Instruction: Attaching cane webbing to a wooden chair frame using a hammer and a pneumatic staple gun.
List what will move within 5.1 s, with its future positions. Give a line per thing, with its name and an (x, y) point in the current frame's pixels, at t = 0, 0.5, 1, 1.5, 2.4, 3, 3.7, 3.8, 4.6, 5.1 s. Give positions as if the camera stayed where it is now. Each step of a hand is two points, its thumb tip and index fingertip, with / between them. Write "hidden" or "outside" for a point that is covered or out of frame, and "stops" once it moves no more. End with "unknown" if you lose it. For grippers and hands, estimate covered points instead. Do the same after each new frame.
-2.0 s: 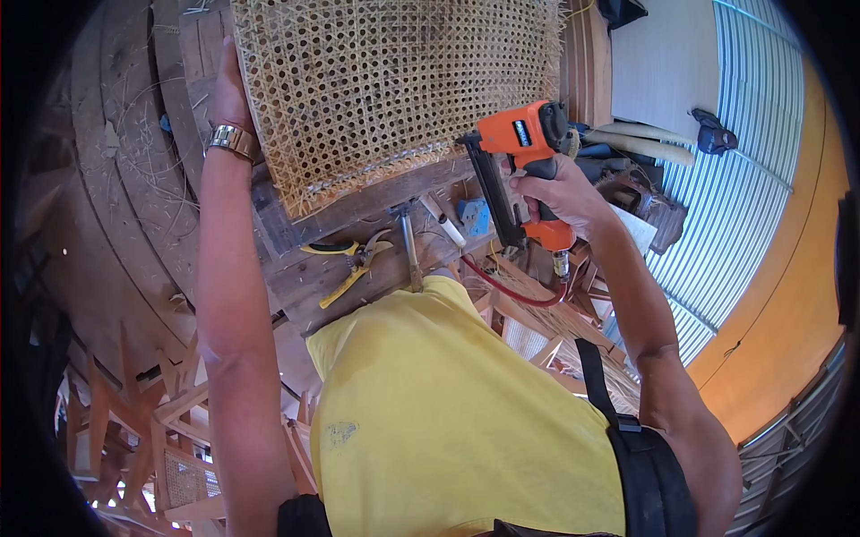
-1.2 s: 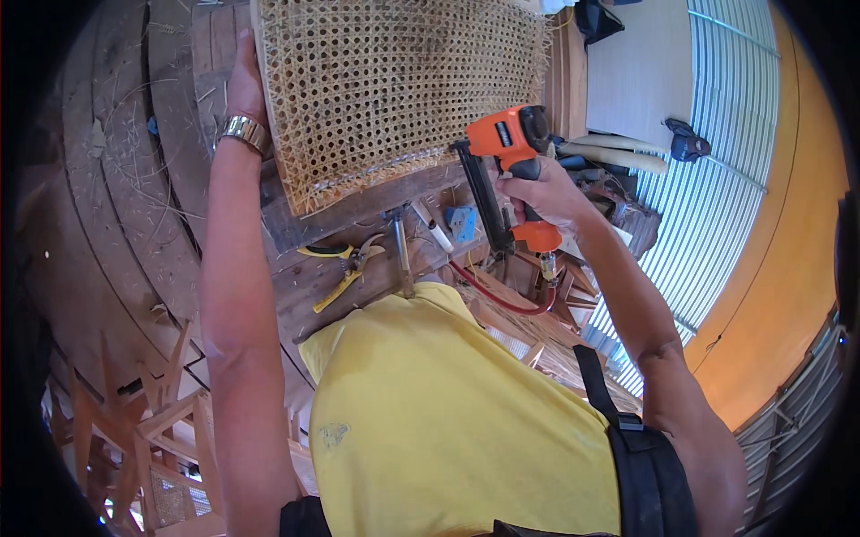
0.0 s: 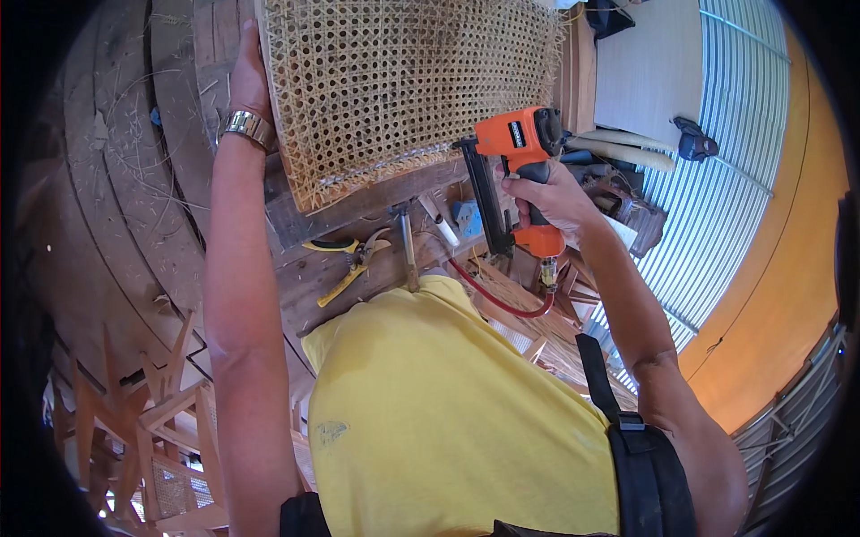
orange pneumatic staple gun: (520, 162) (511, 169) (547, 161) (530, 161) (527, 161) (527, 158) (542, 160) (542, 159) (529, 167) (545, 159)
left hand: (250, 24)/(291, 26) (250, 25)/(290, 26) (247, 24)/(285, 30) (243, 25)/(281, 29) (245, 24)/(284, 30) (247, 22)/(283, 30) (241, 25)/(274, 34) stops
right hand: (505, 187)/(500, 177) (497, 193)/(500, 186) (535, 183)/(532, 173) (521, 188)/(518, 181) (518, 187)/(519, 183) (520, 186)/(518, 179) (532, 188)/(531, 181) (532, 188)/(531, 181) (522, 189)/(520, 182) (537, 184)/(533, 174)

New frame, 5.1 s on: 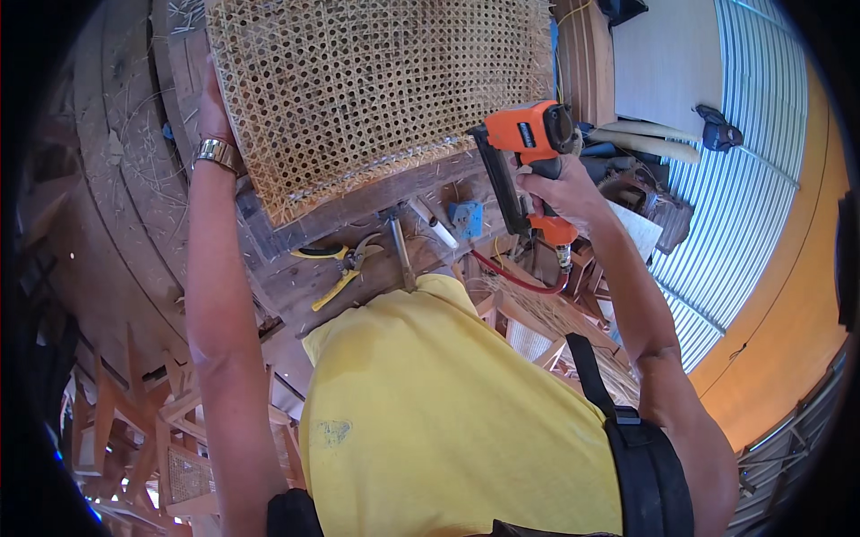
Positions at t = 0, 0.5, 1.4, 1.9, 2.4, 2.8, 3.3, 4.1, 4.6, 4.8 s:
right hand: (522, 183)/(518, 173) (511, 187)/(509, 175) (527, 183)/(525, 175) (521, 185)/(517, 172) (514, 183)/(513, 176) (533, 184)/(535, 181) (531, 180)/(530, 173) stops

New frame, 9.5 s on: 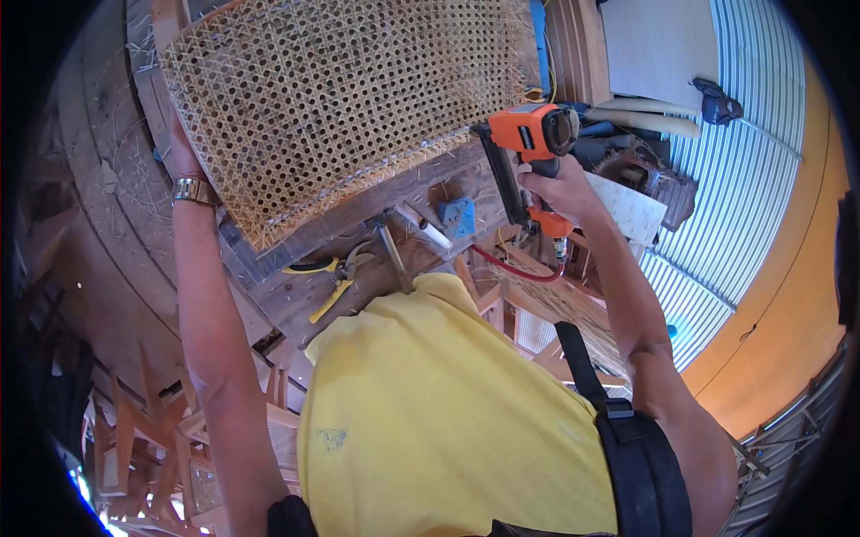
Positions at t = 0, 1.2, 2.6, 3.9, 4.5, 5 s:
orange pneumatic staple gun: (532, 153) (539, 146) (535, 143) (541, 139) (554, 141) (551, 140)
right hand: (524, 182)/(520, 167) (531, 172)/(531, 166) (528, 169)/(528, 164) (538, 169)/(538, 162) (547, 167)/(542, 156) (545, 165)/(543, 158)

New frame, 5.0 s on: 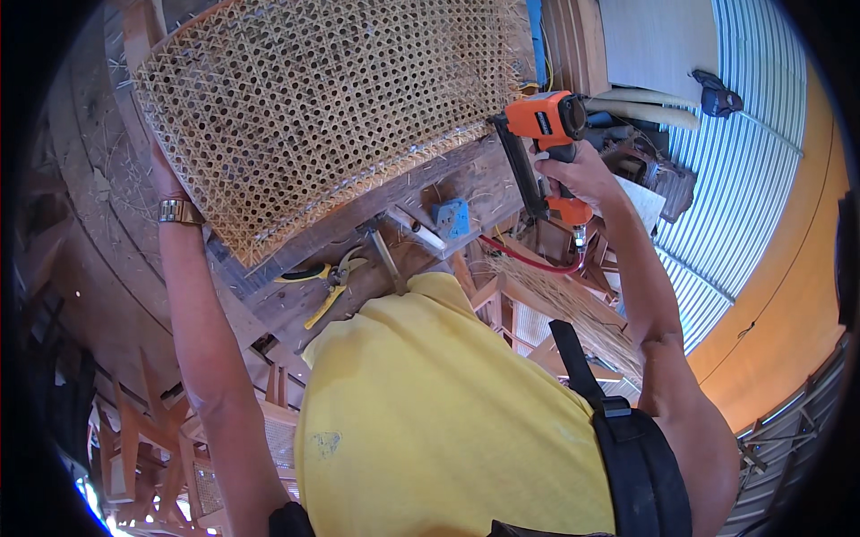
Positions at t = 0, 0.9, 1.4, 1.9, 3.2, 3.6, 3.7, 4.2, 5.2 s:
orange pneumatic staple gun: (547, 141) (557, 139) (546, 130) (560, 140) (554, 142) (555, 142) (555, 141) (554, 132) (563, 150)

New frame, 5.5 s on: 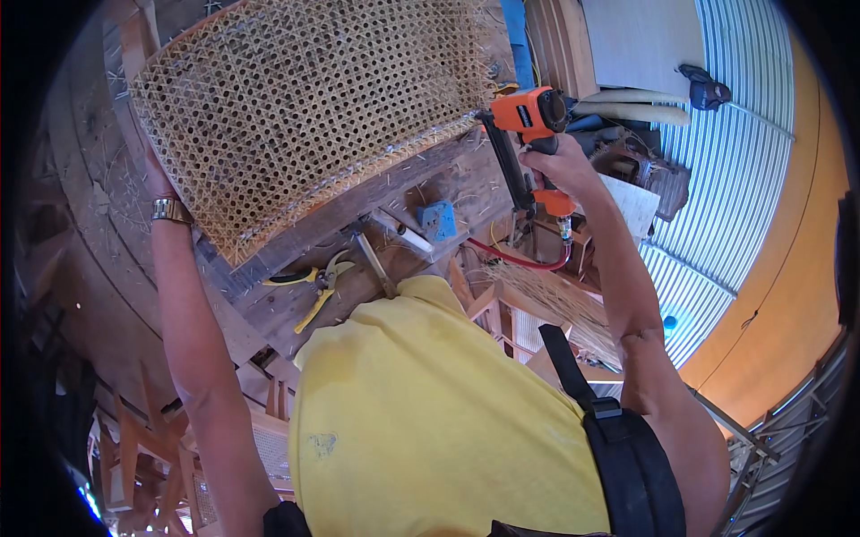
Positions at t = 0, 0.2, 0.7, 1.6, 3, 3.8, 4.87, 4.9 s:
orange pneumatic staple gun: (531, 134) (529, 133) (529, 128) (529, 170) (478, 209) stops
metal-shafted hammer: (372, 258) (372, 258) (372, 258) (372, 258) (377, 249) (364, 212) (317, 234) (316, 235)
left hand: (150, 134)/(177, 123) (152, 133)/(178, 122) (152, 132)/(179, 121) (133, 144)/(160, 132) (165, 136)/(197, 125) (202, 239)/(179, 208) (149, 135)/(186, 124) (154, 127)/(191, 118)
right hand: (524, 160)/(526, 156) (522, 160)/(525, 155) (524, 156)/(523, 148) (514, 175)/(532, 167) (378, 263)/(385, 246) (374, 243)/(381, 238) (341, 261)/(343, 254) (338, 260)/(340, 253)

